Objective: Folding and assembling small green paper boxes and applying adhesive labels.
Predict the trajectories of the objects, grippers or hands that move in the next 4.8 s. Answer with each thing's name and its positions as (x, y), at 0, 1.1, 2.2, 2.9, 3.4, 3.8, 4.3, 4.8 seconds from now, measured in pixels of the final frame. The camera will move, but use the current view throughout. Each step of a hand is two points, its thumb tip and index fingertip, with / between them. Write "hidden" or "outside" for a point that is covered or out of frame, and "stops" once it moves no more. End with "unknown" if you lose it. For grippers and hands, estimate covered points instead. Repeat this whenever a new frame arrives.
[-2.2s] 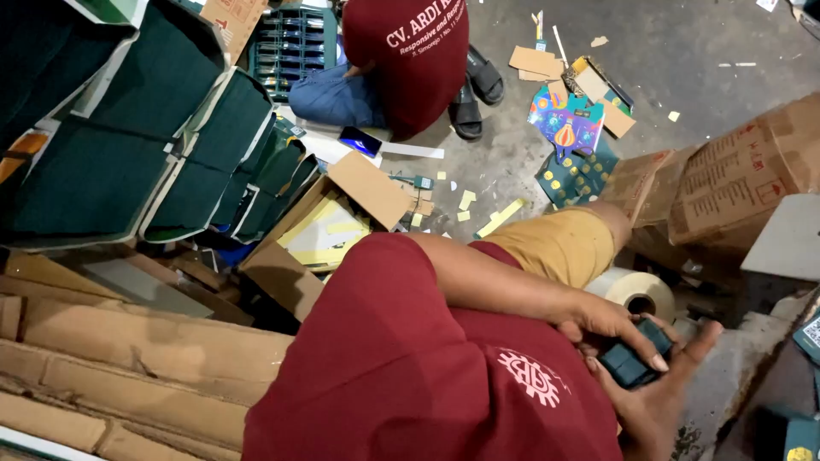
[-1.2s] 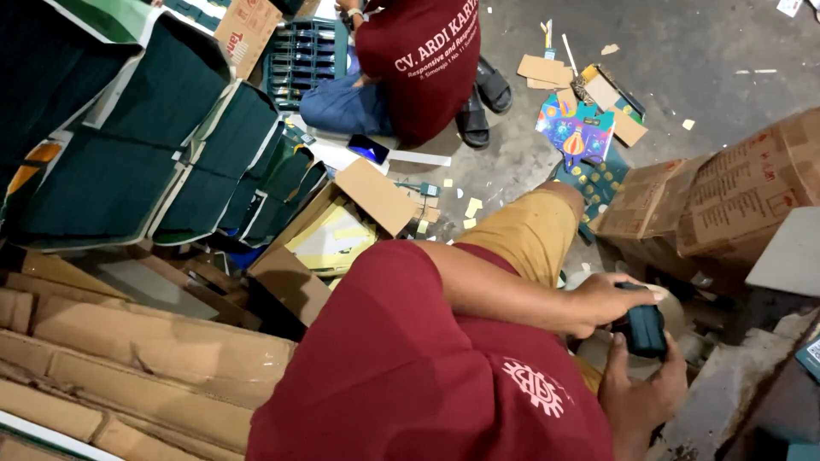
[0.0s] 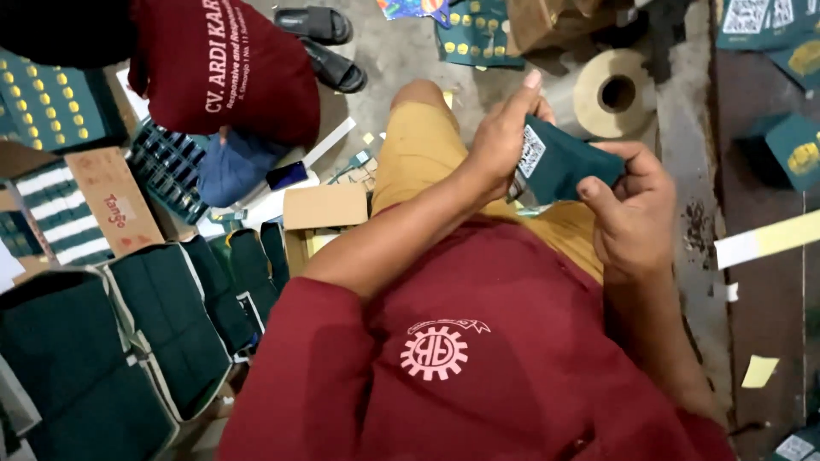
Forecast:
stack of green cards with QR code and gold logo: (564, 163) (579, 161) (563, 173) (560, 175) (574, 168) (568, 145) (577, 141) (569, 155)
left hand: (529, 74)/(545, 125) (546, 72)/(549, 109) (556, 67)/(565, 131) (562, 74)/(567, 142) (554, 87)/(569, 139) (522, 92)/(547, 123) (536, 88)/(540, 126) (527, 101)/(550, 129)
right hand: (582, 178)/(597, 148) (621, 180)/(608, 147) (625, 183)/(612, 165) (641, 182)/(615, 178) (647, 174)/(622, 165) (568, 175)/(603, 127) (608, 165)/(604, 144) (618, 168)/(601, 148)

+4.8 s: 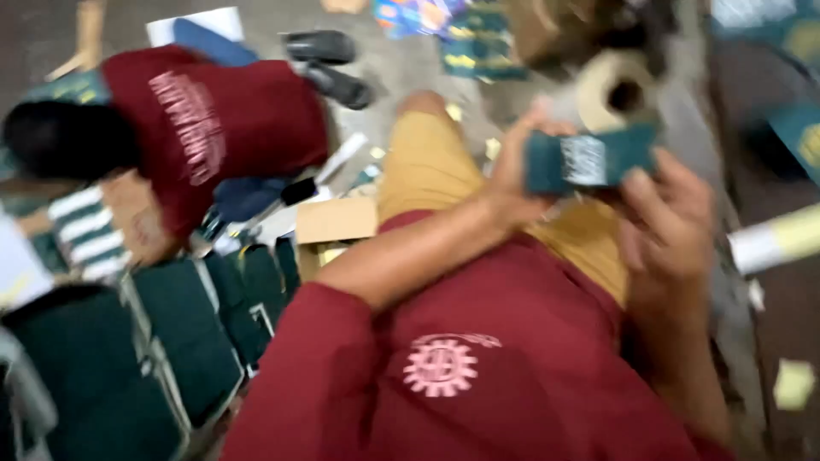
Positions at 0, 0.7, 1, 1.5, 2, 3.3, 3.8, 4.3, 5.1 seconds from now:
stack of green cards with QR code and gold logo: (587, 159) (582, 148) (581, 163) (580, 164) (585, 166) (582, 179) (581, 175) (585, 178) (578, 173)
left hand: (542, 105)/(567, 132) (530, 92)/(552, 124) (546, 84)/(566, 130) (552, 89)/(571, 137) (546, 89)/(571, 136) (548, 95)/(571, 144) (545, 94)/(567, 141) (552, 99)/(568, 147) (553, 103)/(562, 148)
right hand: (636, 172)/(618, 152) (607, 158)/(605, 152) (629, 164)/(613, 152) (650, 168)/(627, 145) (642, 187)/(630, 176) (625, 188)/(626, 175) (627, 182)/(628, 174) (638, 179)/(632, 168) (633, 170)/(618, 164)

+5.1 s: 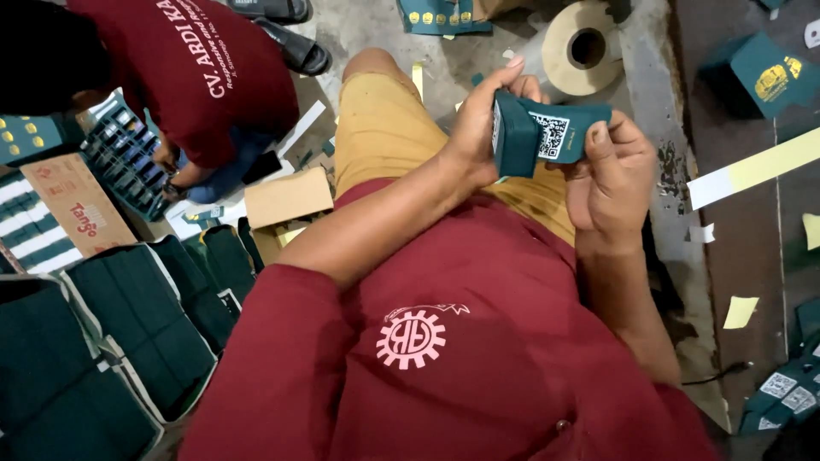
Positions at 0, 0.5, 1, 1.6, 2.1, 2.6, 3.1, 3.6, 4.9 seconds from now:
stack of green cards with QR code and gold logo: (545, 133) (545, 153) (542, 151) (547, 141) (683, 182) outside outside outside outside
yellow paper strip with white end: (756, 168) (756, 168) (756, 168) (756, 168) (756, 168) (801, 171) (764, 182) (790, 188) (684, 213)
left hand: (514, 58)/(527, 107) (518, 59)/(531, 115) (516, 59)/(531, 113) (511, 63)/(526, 114) (635, 96)/(620, 127) (774, 229)/(814, 207) (711, 259)/(754, 221) outside/(787, 215) (750, 223)/outside
right hand: (600, 124)/(585, 119) (608, 141)/(588, 126) (609, 138)/(587, 128) (608, 140)/(574, 141) (641, 205)/(679, 176) (818, 338)/outside outside outside (757, 242)/outside

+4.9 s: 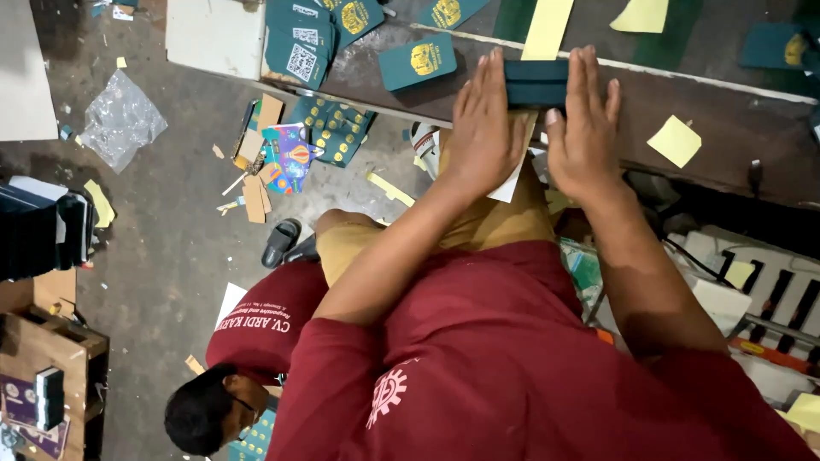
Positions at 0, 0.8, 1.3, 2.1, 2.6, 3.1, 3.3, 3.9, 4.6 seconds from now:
stack of green cards with QR code and gold logo: (536, 83) (536, 82) (534, 85) (534, 74) (527, 100) stops
second stack of green cards with gold logo: (418, 61) (418, 61) (418, 61) (418, 61) (418, 61) (421, 70) (423, 71) (418, 70) (403, 72)
left hand: (522, 117)/(491, 57) (495, 112)/(499, 57) (505, 86)/(475, 43) (506, 77)/(489, 47) (412, 71)/(389, 50) (396, 74)/(366, 54) (391, 66)/(371, 60) (403, 65)/(390, 78) (403, 105)/(349, 54)
right hand: (548, 115)/(575, 55) (574, 106)/(578, 56) (566, 90)/(569, 64) (563, 87)/(568, 66) (604, 72)/(620, 37) (436, 75)/(447, 43) (432, 76)/(449, 47) (435, 73)/(452, 46) (408, 103)/(402, 53)

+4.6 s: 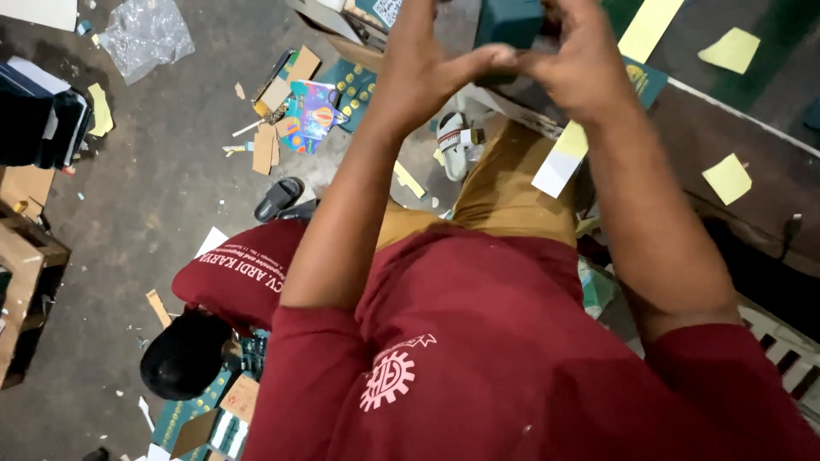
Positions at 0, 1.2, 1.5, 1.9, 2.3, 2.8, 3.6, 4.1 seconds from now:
second stack of green cards with gold logo: (510, 23) (467, 37) (463, 34) (473, 34) (594, 44) (663, 62) (657, 64) (655, 64)
left hand: (499, 58)/outside (462, 61)/(423, 15) (457, 59)/(431, 18) (455, 58)/(436, 17) (547, 58)/outside (629, 48)/(605, 32) (623, 45)/(601, 39) (622, 44)/(598, 39)
right hand: (502, 59)/(514, 3) (500, 56)/outside (503, 52)/outside (512, 51)/outside (622, 80)/(644, 35) (699, 83)/(701, 70) (691, 75)/(684, 72) (689, 76)/(683, 71)

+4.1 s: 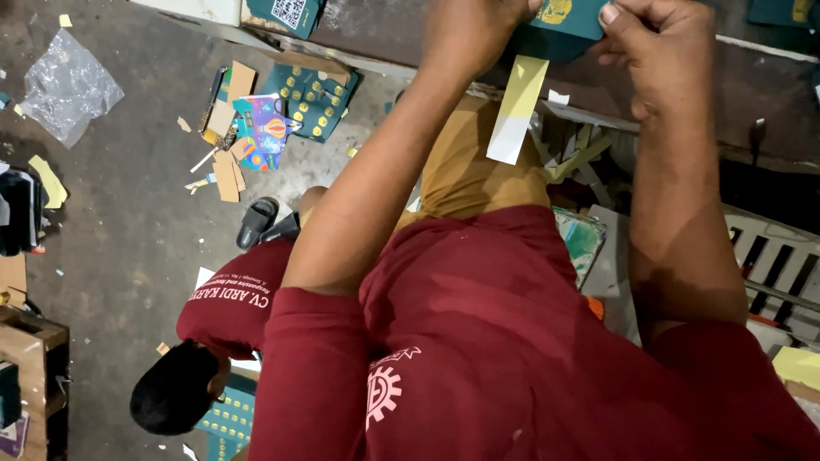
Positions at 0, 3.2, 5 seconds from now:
second stack of green cards with gold logo: (564, 17) (557, 26) (569, 50)
right hand: (611, 15)/(605, 12) (565, 63)/(578, 16) unknown

